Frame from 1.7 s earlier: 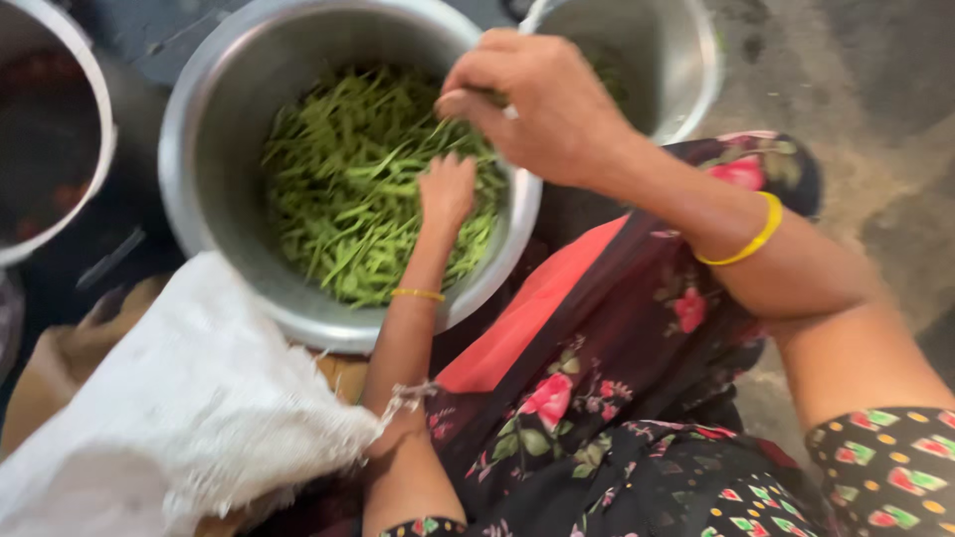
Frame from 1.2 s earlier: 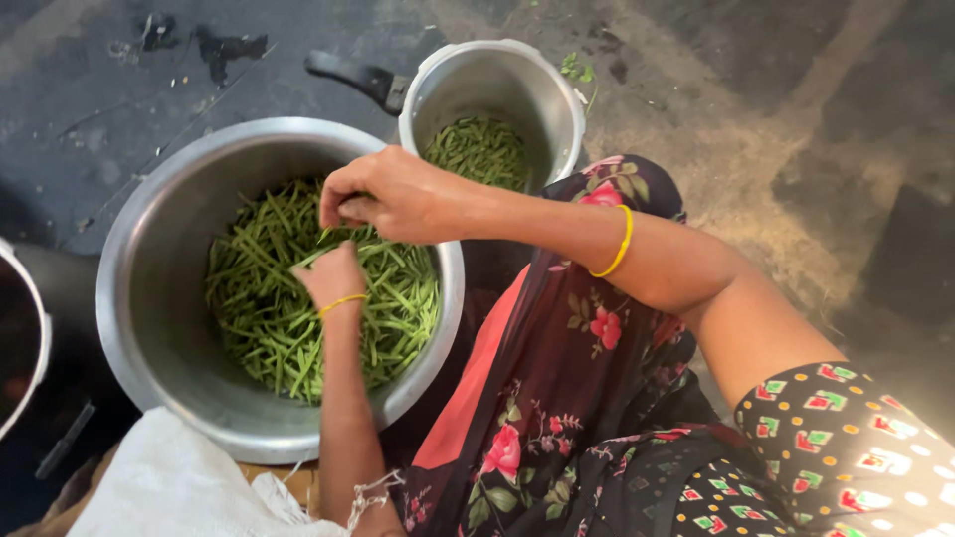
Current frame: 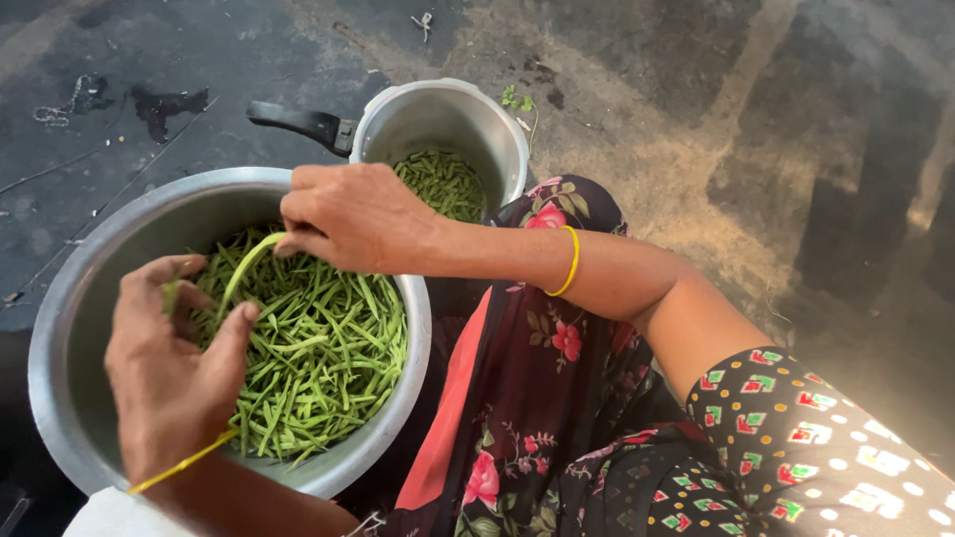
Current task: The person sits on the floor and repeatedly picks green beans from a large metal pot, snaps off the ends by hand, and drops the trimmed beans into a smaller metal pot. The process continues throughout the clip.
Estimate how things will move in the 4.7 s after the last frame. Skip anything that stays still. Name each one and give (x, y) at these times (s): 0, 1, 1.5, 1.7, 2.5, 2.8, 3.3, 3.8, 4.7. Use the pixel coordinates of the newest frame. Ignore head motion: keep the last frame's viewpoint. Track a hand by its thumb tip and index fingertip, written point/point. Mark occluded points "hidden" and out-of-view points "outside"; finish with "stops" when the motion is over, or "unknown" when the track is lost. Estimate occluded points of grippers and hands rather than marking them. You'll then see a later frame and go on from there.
small bunch of green beans: (243, 268) (246, 267) (287, 253) (265, 261) (239, 258) (247, 256) (247, 245) (256, 267) (187, 288)
handful of snapped green bean pieces: hidden hidden hidden hidden hidden hidden (348, 182) (331, 159) hidden
left hand: (243, 309)/(192, 270) (282, 262)/(264, 251) (277, 237)/(278, 232) (216, 241)/(226, 229) (260, 248)/(241, 239) (256, 247)/(243, 233) (270, 226)/(266, 213) (247, 236)/(262, 225) (166, 251)/(190, 251)
right hand: (280, 251)/(308, 227) (289, 250)/(286, 233) (283, 226)/(296, 211) (274, 217)/(293, 201) (285, 227)/(275, 219) (274, 224)/(261, 221) (278, 213)/(277, 202) (316, 108)/(312, 144) (281, 310)/(277, 282)

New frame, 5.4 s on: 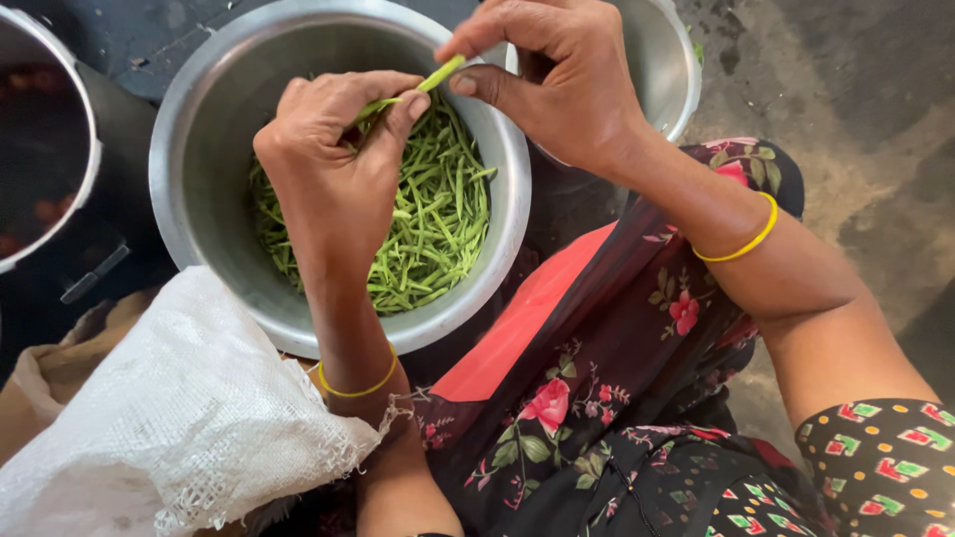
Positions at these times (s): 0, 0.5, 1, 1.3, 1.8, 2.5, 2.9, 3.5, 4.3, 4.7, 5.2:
small bunch of green beans: (410, 92) (423, 105) (463, 77) (451, 71) (414, 57) (402, 106) (394, 132) (409, 114) (420, 131) (456, 123) (443, 129)
handful of snapped green bean pieces: hidden hidden (579, 7) (532, 29) (536, 41) (541, 60) hidden hidden (539, 103) hidden hidden
left hand: (421, 98)/(410, 78) (437, 91)/(434, 62) (463, 82)/(472, 67) (440, 82)/(453, 63) (395, 69)/(414, 46) (434, 89)/(425, 74) (450, 101)/(438, 83) (470, 104)/(458, 58) (444, 119)/(436, 89) (448, 96)/(457, 108) (405, 79)/(426, 75)
right hand: (458, 87)/(456, 52) (467, 61)/(467, 45) outside/(559, 0) (463, 60)/(470, 43) (438, 133)/(452, 123) (461, 73)/(443, 56) (470, 89)/(462, 68) outside (459, 113)/(457, 82) (471, 84)/(480, 61) (461, 101)/(461, 78)

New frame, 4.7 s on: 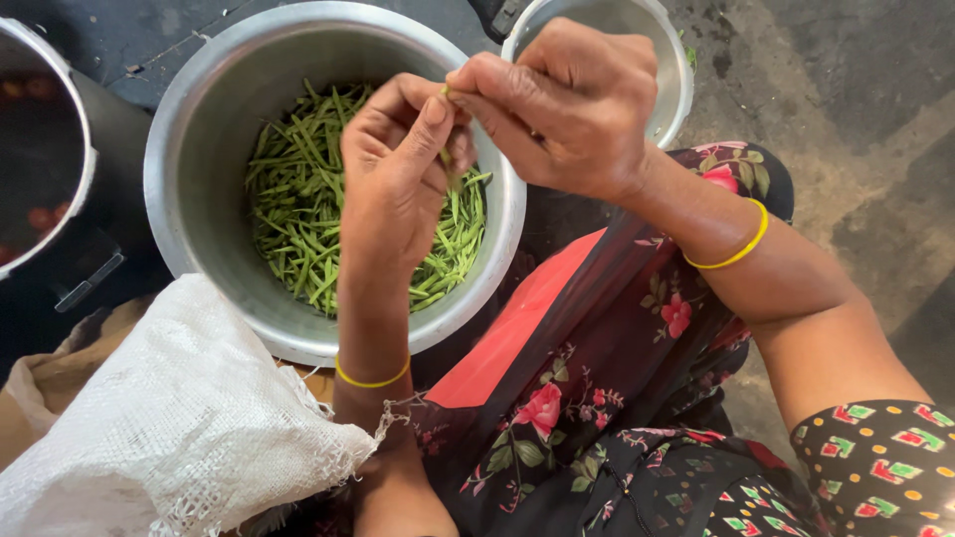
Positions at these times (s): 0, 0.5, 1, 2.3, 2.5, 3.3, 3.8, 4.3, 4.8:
small bunch of green beans: (446, 127) (434, 133) (298, 113) (475, 101) (469, 104) (416, 132) (434, 114) (434, 110) (445, 111)
handful of snapped green bean pieces: hidden hidden hidden hidden (550, 17) hidden hidden (534, 74) (526, 91)
left hand: (439, 102)/(448, 113) (398, 85)/(418, 82) (255, 57)/(274, 34) (472, 111)/(474, 84) (464, 106)/(474, 87) (394, 92)/(417, 76) (420, 104)/(439, 90) (418, 111)/(414, 93) (435, 112)/(430, 91)
right hand: (461, 90)/(468, 69) (451, 106)/(451, 84) (444, 149)/(441, 131) (509, 41)/(509, 50) outside (451, 142)/(447, 142) (450, 118)/(440, 85) (457, 112)/(441, 81) (459, 98)/(450, 86)

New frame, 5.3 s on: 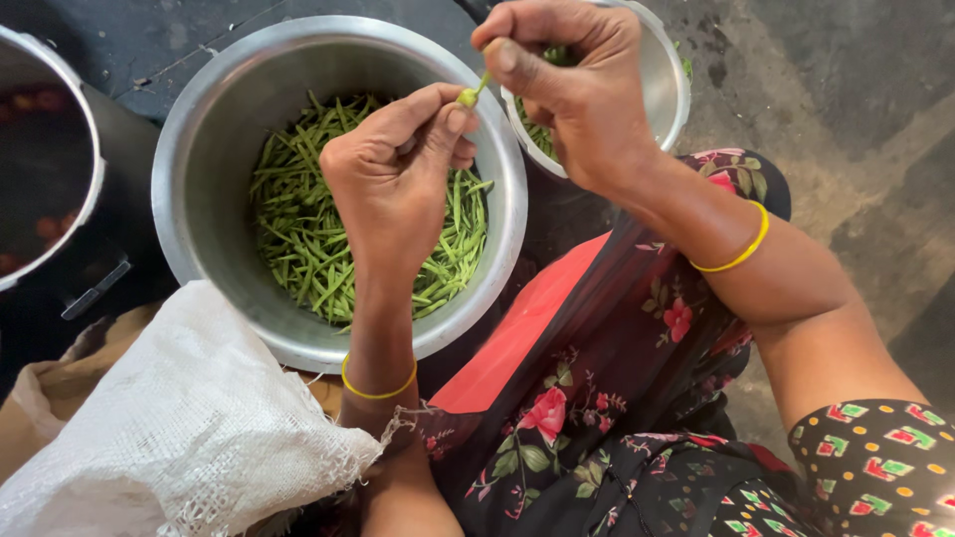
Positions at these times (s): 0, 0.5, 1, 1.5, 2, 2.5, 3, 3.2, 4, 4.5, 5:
small bunch of green beans: (467, 98) (429, 104) (435, 110) (447, 111) (288, 77) (443, 86) (438, 120) (437, 119) (462, 122) hidden hidden
handful of snapped green bean pieces: (557, 57) (524, 88) (511, 108) hidden hidden hidden hidden hidden hidden (575, 42) (511, 122)
left hand: (456, 105)/(459, 86) (416, 107)/(432, 94) (421, 109)/(444, 99) (432, 117)/(452, 99) (277, 78)/(290, 43) (422, 104)/(400, 36) (431, 126)/(426, 104) (426, 118)/(422, 101) (457, 120)/(458, 103) (430, 167)/(420, 161) (412, 193)/(413, 180)
right hand: (496, 56)/(492, 52) (537, 17)/(507, 52) (497, 63)/(487, 79) (463, 115)/(470, 99) (430, 214)/(404, 202) (465, 114)/(425, 102) (467, 115)/(448, 99) (474, 114)/(448, 99) (472, 130)/(487, 107) (587, 3)/(582, 39) (475, 81)/(460, 109)

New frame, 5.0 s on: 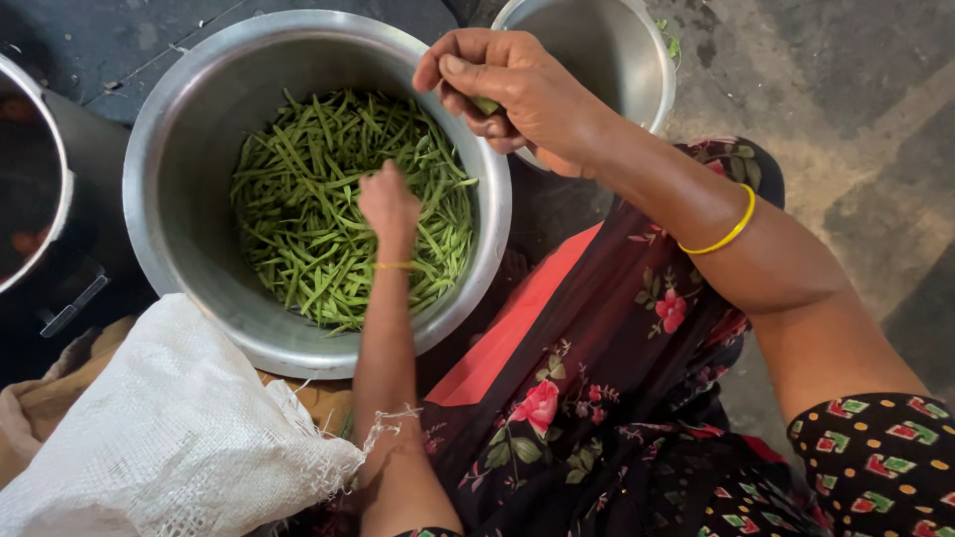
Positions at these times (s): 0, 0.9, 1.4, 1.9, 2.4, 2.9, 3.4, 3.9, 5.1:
small bunch of green beans: hidden (427, 132) (369, 101) (384, 131) (387, 163) (256, 122) (326, 131) (371, 155) (362, 131)
handful of snapped green bean pieces: (486, 104) (476, 68) (495, 64) (502, 54) (492, 60) (495, 64) hidden hidden (487, 61)
left hand: (397, 184)/(397, 170) (440, 147)/(447, 143) (378, 121)/(392, 88) (402, 107)/(381, 97) (404, 81)/(399, 65) (238, 66)/(266, 62) (412, 111)/(389, 87) (409, 113)/(396, 97) (397, 97)/(405, 114)
right hand: (445, 60)/(431, 92) (430, 88)/(434, 79) (438, 96)/(439, 66) (430, 84)/(448, 67) (440, 66)/(440, 80) (446, 68)/(442, 91) (431, 106)/(430, 84) (431, 105)/(434, 91) (427, 91)/(438, 75)

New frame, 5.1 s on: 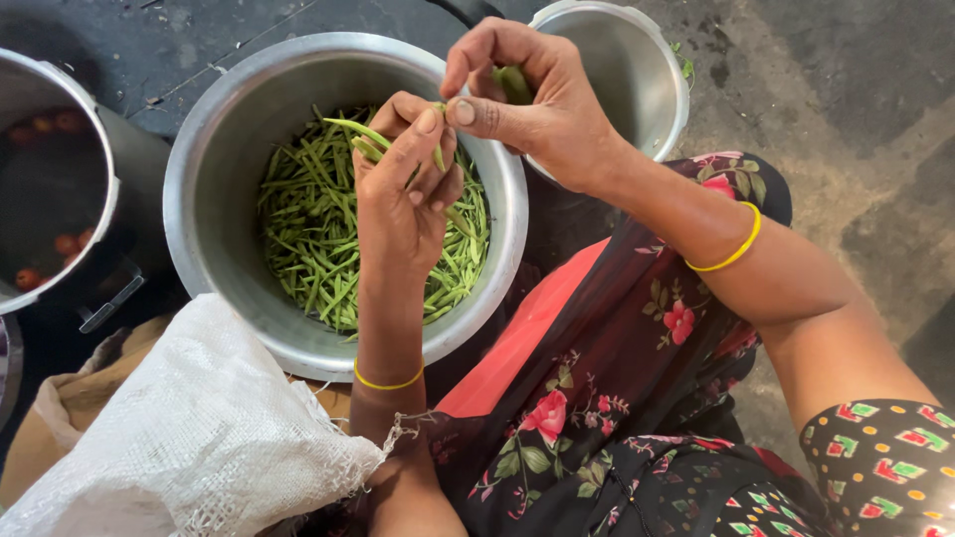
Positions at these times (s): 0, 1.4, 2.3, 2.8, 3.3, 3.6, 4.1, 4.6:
small bunch of green beans: (391, 146) (375, 162) (338, 143) (374, 126) (427, 146) (444, 154) (419, 163) (413, 155)
left hand: (425, 115)/(432, 131) (432, 117)/(424, 101) (401, 122)/(393, 93) (393, 130)/(386, 67) (431, 156)/(424, 59) (443, 133)/(446, 122) (451, 136)/(445, 134) (398, 102)/(417, 107)
right hand: (454, 110)/(464, 94) (454, 111)/(447, 104) unknown

